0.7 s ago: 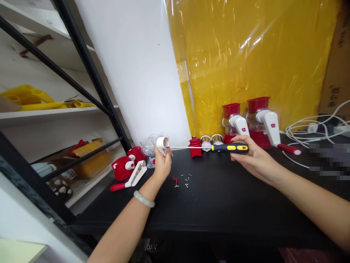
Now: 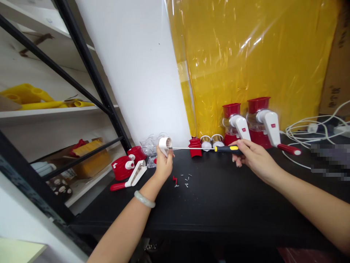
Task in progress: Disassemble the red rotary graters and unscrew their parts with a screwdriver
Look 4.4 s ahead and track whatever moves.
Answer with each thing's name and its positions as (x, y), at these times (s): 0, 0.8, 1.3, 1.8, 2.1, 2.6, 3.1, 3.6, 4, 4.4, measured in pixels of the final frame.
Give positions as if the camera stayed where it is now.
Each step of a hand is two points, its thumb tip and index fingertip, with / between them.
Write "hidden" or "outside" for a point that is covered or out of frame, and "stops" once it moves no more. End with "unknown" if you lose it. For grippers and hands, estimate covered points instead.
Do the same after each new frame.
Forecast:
black and yellow screwdriver: (219, 149) (222, 146) (226, 145) (224, 147) (225, 146) (228, 146) (225, 152) (228, 155) (226, 158) (216, 182)
white crank with red grip: (165, 146) (167, 147) (167, 147) (169, 147) (169, 147) (163, 144) (173, 151) (181, 164) (174, 156) (175, 153)
left hand: (171, 150)/(166, 143) (172, 151)/(167, 143) (173, 151)/(167, 142) (174, 152)/(168, 142) (174, 152)/(168, 142) (172, 148)/(165, 143) (183, 158)/(177, 147) (185, 175)/(185, 165) (177, 151)/(179, 155) (183, 160)/(177, 149)
right hand: (237, 141)/(231, 144) (239, 144)/(236, 137) (243, 136)/(238, 140) (242, 137)/(237, 141) (244, 136)/(238, 140) (244, 135)/(240, 140) (241, 137)/(237, 143) (239, 142)/(239, 147) (234, 152)/(235, 151) (216, 158)/(218, 160)

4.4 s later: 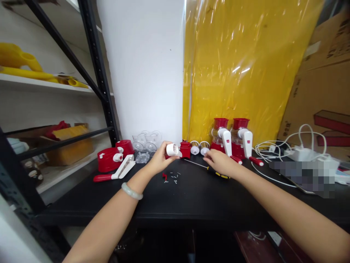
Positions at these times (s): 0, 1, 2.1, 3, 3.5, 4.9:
white crank with red grip: (172, 150) (180, 158) (170, 153) (172, 153) hidden (148, 147)
white crank cover plate: hidden hidden (190, 146) (185, 147) (149, 156) hidden
left hand: (178, 158)/(173, 147) (181, 161)/(183, 152) (174, 156)/(174, 146) (177, 158)/(175, 150) unknown
right hand: (205, 160)/(206, 162) (185, 155)/(188, 160) (194, 146)/(195, 153) (187, 152)/(188, 147) (158, 149)/(160, 153) (164, 147)/(162, 147)

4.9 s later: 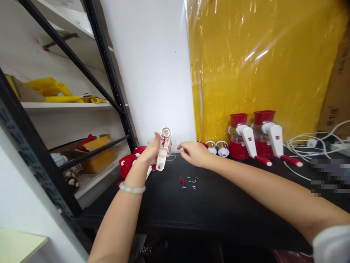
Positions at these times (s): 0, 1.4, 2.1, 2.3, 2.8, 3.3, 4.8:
white crank with red grip: (162, 153) (180, 179) (183, 174) (185, 173) (187, 167) (190, 162) (178, 161)
small red plastic latch: (164, 141) hidden hidden hidden hidden hidden (182, 152)
left hand: (161, 131)/(171, 140) (198, 162)/(194, 168) (194, 154)/(193, 158) (194, 155)/(194, 157) (193, 152)/(193, 156) (194, 155)/(192, 142) (185, 147)/(185, 147)
right hand: (178, 151)/(177, 151) (191, 173)/(192, 174) (188, 171)/(192, 167) (189, 168)/(192, 166) (192, 162)/(192, 160) (192, 159)/(190, 158) (195, 167)/(191, 167)

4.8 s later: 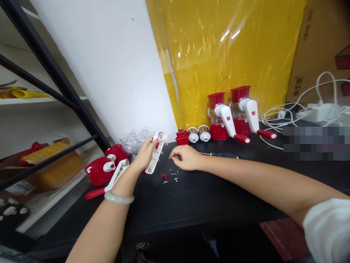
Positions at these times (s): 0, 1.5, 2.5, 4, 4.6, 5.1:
white crank with red grip: (154, 156) (160, 169) (161, 170) (93, 167) (102, 176) (105, 178)
white crank with red grip: (113, 180) (113, 180) (113, 180) (113, 180) (109, 188) (107, 202)
small red plastic latch: (157, 146) hidden (170, 162) hidden (177, 170) (177, 170)
left hand: (159, 139)/(162, 139) (168, 146)/(174, 154) (174, 149)/(178, 157) (105, 160)/(102, 153) (112, 166)/(111, 162) (116, 170)/(113, 167)
right hand: (174, 160)/(171, 160) (169, 158)/(171, 159) (173, 159)/(169, 152) (130, 184)/(125, 179) (100, 201)/(103, 188) (100, 218)/(106, 208)

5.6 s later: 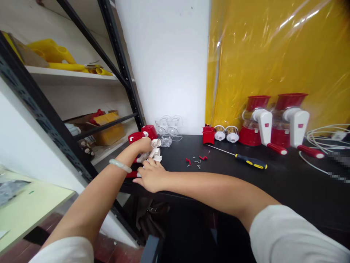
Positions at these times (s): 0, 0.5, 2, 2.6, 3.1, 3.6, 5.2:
white crank with red grip: (145, 168) (144, 166) (145, 161) (144, 158) stops
red rotary grater: (255, 123) (255, 123) (255, 123) (255, 123) (253, 123) hidden (238, 122)
red food pusher: (258, 102) (258, 102) (258, 102) (258, 102) (257, 99) hidden (245, 80)
left hand: (153, 150)/(151, 150) (157, 149)/(149, 152) (152, 150)/(146, 153) (184, 140)/(178, 138) (200, 136)/(199, 135) (199, 135)/(199, 135) (221, 117)/(215, 110)
right hand: (132, 181)/(139, 173) (133, 175)/(138, 162) (148, 165)/(147, 158) (225, 134)/(221, 130) (251, 106)/(266, 91) unknown

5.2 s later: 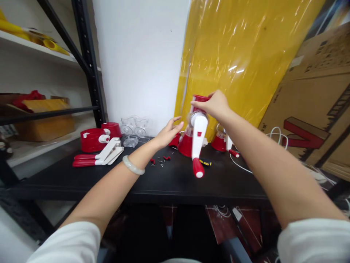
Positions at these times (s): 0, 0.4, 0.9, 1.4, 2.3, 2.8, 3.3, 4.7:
red rotary grater: (195, 130) (184, 145) (186, 145) (185, 144) (184, 138) (183, 136) (184, 136) (189, 148)
red food pusher: (200, 102) (190, 116) (191, 121) (198, 110) (174, 127) stops
left hand: (182, 124)/(180, 119) (192, 134)/(187, 126) (185, 135)/(188, 133) (183, 132)/(187, 134) (180, 136)/(186, 130) (180, 134)/(186, 129) (178, 130)/(186, 129) (181, 136)/(177, 136)
right hand: (193, 103)/(206, 98) (181, 116)/(196, 110) (184, 116)/(194, 117) (195, 97)/(201, 99) (173, 128)/(172, 125) (173, 126)/(174, 123) (203, 117)/(186, 117) (194, 144)/(190, 139)

